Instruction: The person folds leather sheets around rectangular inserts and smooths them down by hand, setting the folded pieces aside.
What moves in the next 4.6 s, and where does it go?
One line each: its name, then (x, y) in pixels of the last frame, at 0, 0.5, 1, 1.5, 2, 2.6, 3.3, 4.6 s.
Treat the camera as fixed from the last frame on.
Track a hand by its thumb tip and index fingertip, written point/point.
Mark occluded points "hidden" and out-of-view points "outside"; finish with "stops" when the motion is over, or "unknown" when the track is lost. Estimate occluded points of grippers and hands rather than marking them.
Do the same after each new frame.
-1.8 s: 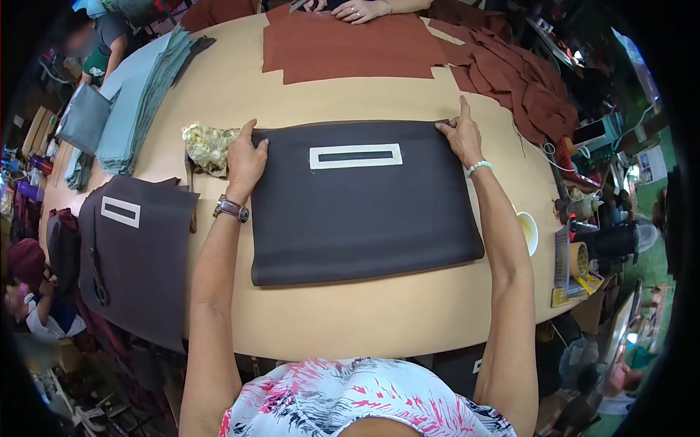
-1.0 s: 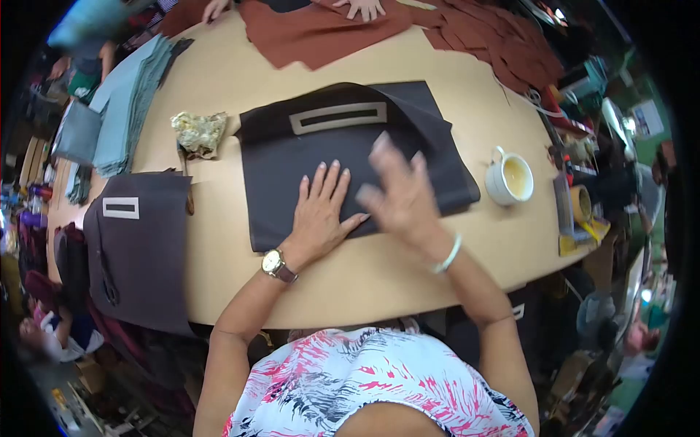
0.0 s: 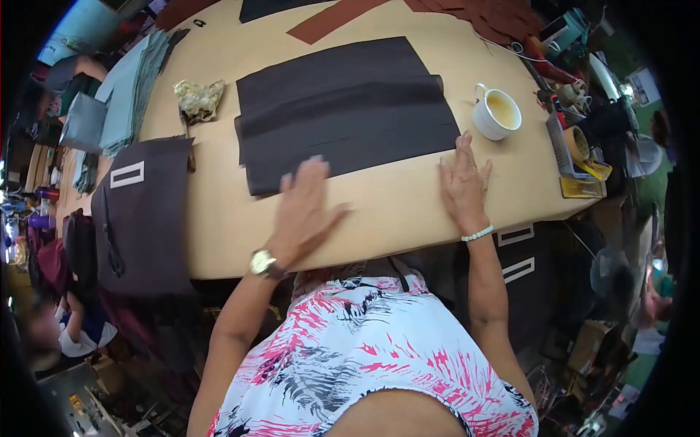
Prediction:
crumpled yellowish glue bag: (199, 99) (199, 99) (193, 90) (321, 170) (321, 194) (320, 182) (304, 177) (309, 182)
left hand: (343, 204)/(320, 163) (219, 126)/(201, 113) (187, 75)/(153, 69) (323, 153)/(310, 134) (303, 139)/(302, 145) (297, 129)/(294, 143) (300, 127)/(304, 140) (285, 139)/(300, 146)
right hand: (443, 162)/(470, 131) (438, 156)/(464, 125) (439, 156)/(463, 126) (336, 167)/(319, 136) (340, 191)/(327, 160) (348, 208)/(320, 184) (286, 215)/(298, 154) (393, 160)/(354, 153)

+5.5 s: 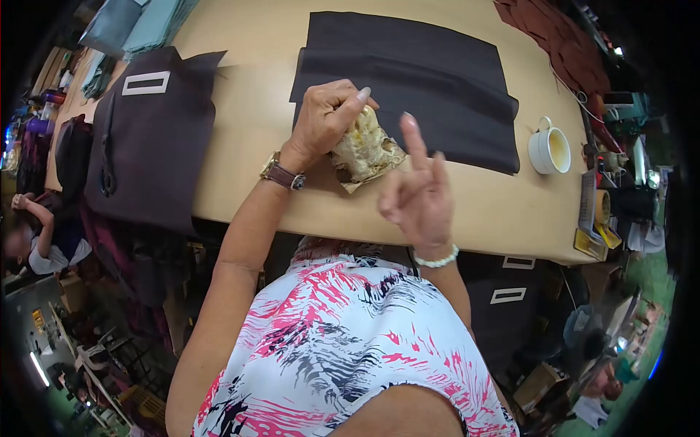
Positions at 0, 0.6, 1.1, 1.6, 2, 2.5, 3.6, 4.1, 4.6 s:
crumpled yellowish glue bag: (363, 147) (365, 146) (369, 156) (365, 156) outside (260, 20) (264, 14) stops
left hand: (365, 93)/(371, 105) (362, 91)/(368, 105) (375, 116)/(376, 118) (360, 104)/(364, 113) outside outside (397, 104)/(404, 88) (395, 92)/(401, 85) (391, 94)/(397, 86)
right hand: (437, 153)/(405, 120) (361, 193)/(359, 161) (427, 147)/(380, 167) (494, 157)/(492, 132) (444, 174)/(459, 150) (444, 173)/(454, 150) (439, 176)/(449, 152) stops

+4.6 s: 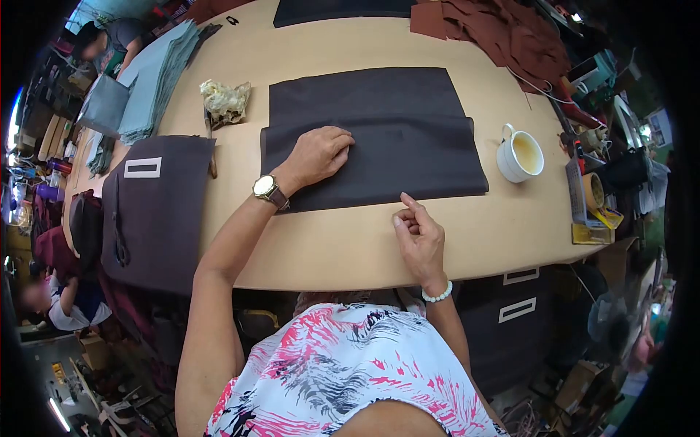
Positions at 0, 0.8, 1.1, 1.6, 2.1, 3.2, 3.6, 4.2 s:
dark leather sheet with white rectangular insert: (372, 138) (372, 138) (365, 141) (374, 141) (364, 141) (354, 165) (354, 174) (368, 189)
left hand: (345, 151)/(349, 142) (345, 154)/(342, 118) (340, 174)/(350, 159) (344, 74)/(347, 68) (298, 89)/(292, 75) (265, 170)/(265, 153) (276, 148)/(275, 128) (366, 176)/(358, 140)
right hand: (399, 219)/(403, 196) (437, 169)/(452, 141) (396, 194)/(399, 159) (390, 199)/(390, 167) (445, 144)/(466, 114) (466, 162)/(486, 141) (448, 140)/(471, 118) (472, 155)/(497, 139)

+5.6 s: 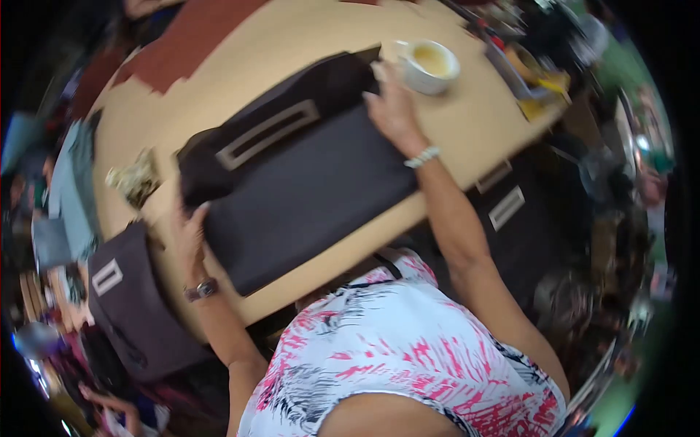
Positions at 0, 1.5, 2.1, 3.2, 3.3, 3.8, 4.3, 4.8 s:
dark leather sheet with white rectangular insert: (301, 175) (500, 260) (508, 269) stops
dark leather sheet with white rectangular insert: (137, 306) (137, 306) (137, 306) (139, 321) (139, 325) (162, 301) (282, 216) (324, 196)
black scissors: (124, 343) (124, 343) (124, 343) (124, 343) (117, 340) (112, 331) (126, 352) (126, 352)
left hand: (205, 202)/(178, 174) (484, 305)/(497, 273) (478, 282)/(483, 259) (115, 313)/(104, 315) (108, 322)/(99, 325) (110, 325)/(102, 324) (242, 218)/(213, 187) (238, 255)/(205, 249)
right hand: (366, 92)/(383, 55) (552, 220)/(561, 204) (542, 191)/(563, 192) (150, 278)/(146, 233) (147, 279)/(142, 234) (186, 223)/(188, 171) (399, 93)/(417, 58) (420, 120)/(430, 87)

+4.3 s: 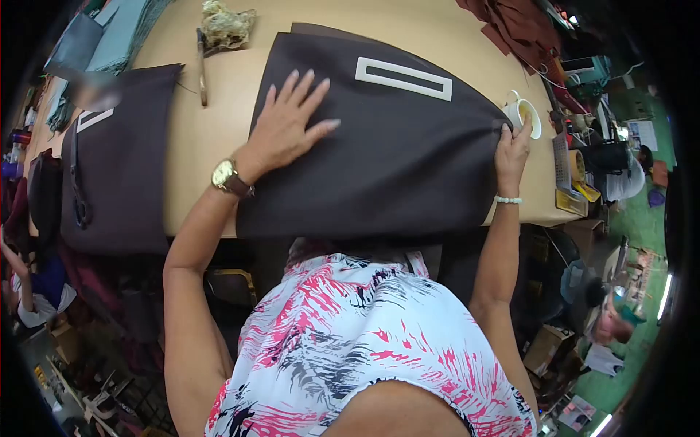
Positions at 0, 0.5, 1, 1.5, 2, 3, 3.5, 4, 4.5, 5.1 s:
dark leather sheet with white rectangular insert: (374, 147) (391, 160) (403, 137) (380, 139) (380, 146) (415, 176) (409, 179) stops
dark leather sheet with white rectangular insert: hidden hidden (248, 150) (166, 148) (168, 159) (174, 155) stops
left hand: (330, 126)/(322, 81) (301, 156)/(270, 129) (186, 49)/(179, 47) (55, 113)/(51, 111) (64, 130)/(49, 127) (376, 169)/(368, 121) (368, 165)/(361, 113) (369, 163)/(360, 114) (375, 169)/(361, 114) (374, 170)/(362, 114)
right hand: (504, 126)/(528, 113) (500, 154)/(522, 137) (495, 131)/(517, 115) (493, 134)/(511, 116) (491, 134)/(510, 118) (508, 157)/(535, 141) (516, 120)/(526, 123) (542, 160)/(532, 150) (462, 171)/(451, 140) (460, 162)/(464, 133)

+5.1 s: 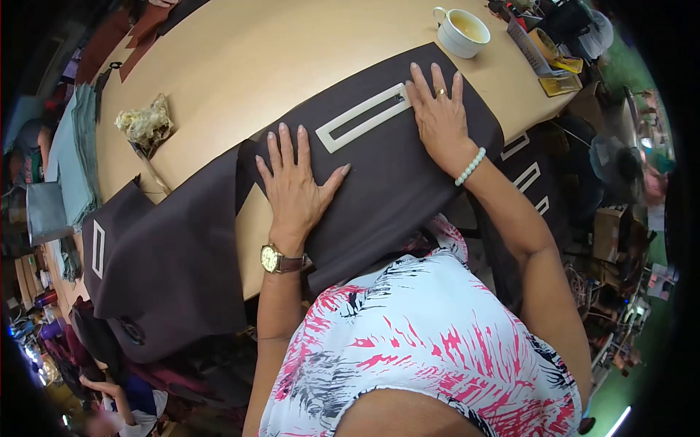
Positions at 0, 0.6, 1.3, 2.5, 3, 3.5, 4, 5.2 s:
dark leather sheet with white rectangular insert: (372, 164) (372, 164) (372, 164) (335, 102) outside (308, 84) (330, 115) (307, 89)
left hand: (342, 170)/(300, 127) (346, 172)/(300, 127) (354, 184)/(291, 127) (172, 70)/(170, 53) unknown
right hand: (423, 110)/(410, 80) (411, 115)/(382, 88) (353, 171)/(319, 130) outside unknown

